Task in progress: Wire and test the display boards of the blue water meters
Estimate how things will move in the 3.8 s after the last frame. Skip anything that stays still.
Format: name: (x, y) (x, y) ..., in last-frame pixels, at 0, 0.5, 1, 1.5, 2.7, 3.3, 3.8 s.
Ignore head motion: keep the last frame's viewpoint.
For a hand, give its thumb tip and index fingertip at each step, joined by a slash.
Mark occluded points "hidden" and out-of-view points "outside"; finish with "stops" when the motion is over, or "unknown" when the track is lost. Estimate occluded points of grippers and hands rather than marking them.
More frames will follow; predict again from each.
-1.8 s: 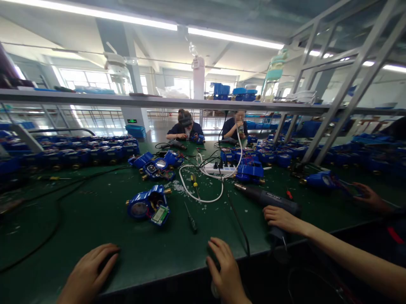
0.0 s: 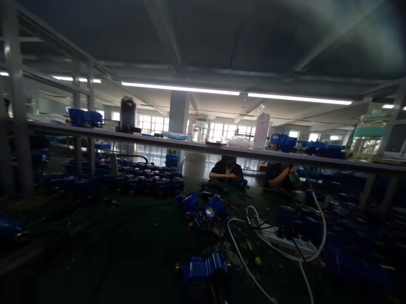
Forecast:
blue water meter with wired display board: (203, 274) (206, 286) (206, 291) (209, 285) (211, 279) stops
dark green-handled screwdriver: hidden outside (265, 294) (242, 303) (222, 295) (234, 292) (234, 293)

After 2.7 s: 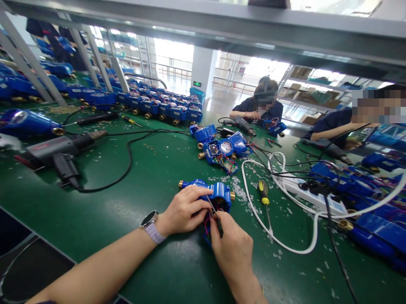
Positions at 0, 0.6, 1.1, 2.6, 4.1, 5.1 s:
dark green-handled screwdriver: (216, 217) (230, 219) (230, 220) (228, 231) (230, 225) (229, 225)
left hand: (206, 207)/(210, 208) (211, 207)/(212, 205) (209, 206)/(212, 205) (196, 247)/(183, 227) (204, 228)/(203, 230) (208, 236)/(201, 234)
right hand: (216, 218)/(212, 220) (220, 217)/(220, 219) (220, 218)/(220, 220) (215, 240)/(223, 215) (215, 241)/(226, 214) (213, 239)/(223, 216)

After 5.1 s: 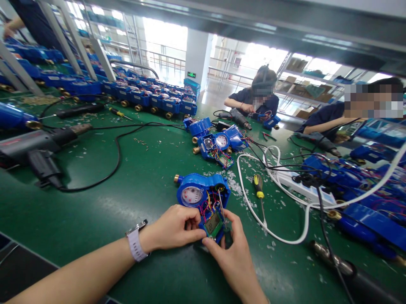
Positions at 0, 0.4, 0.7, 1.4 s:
left hand: (203, 233)/(195, 231) (203, 229)/(196, 231) (202, 223)/(195, 231) (199, 272)/(215, 219)
right hand: (209, 236)/(219, 212) (207, 235)/(218, 213) (207, 237)/(217, 213) (205, 248)/(214, 214)

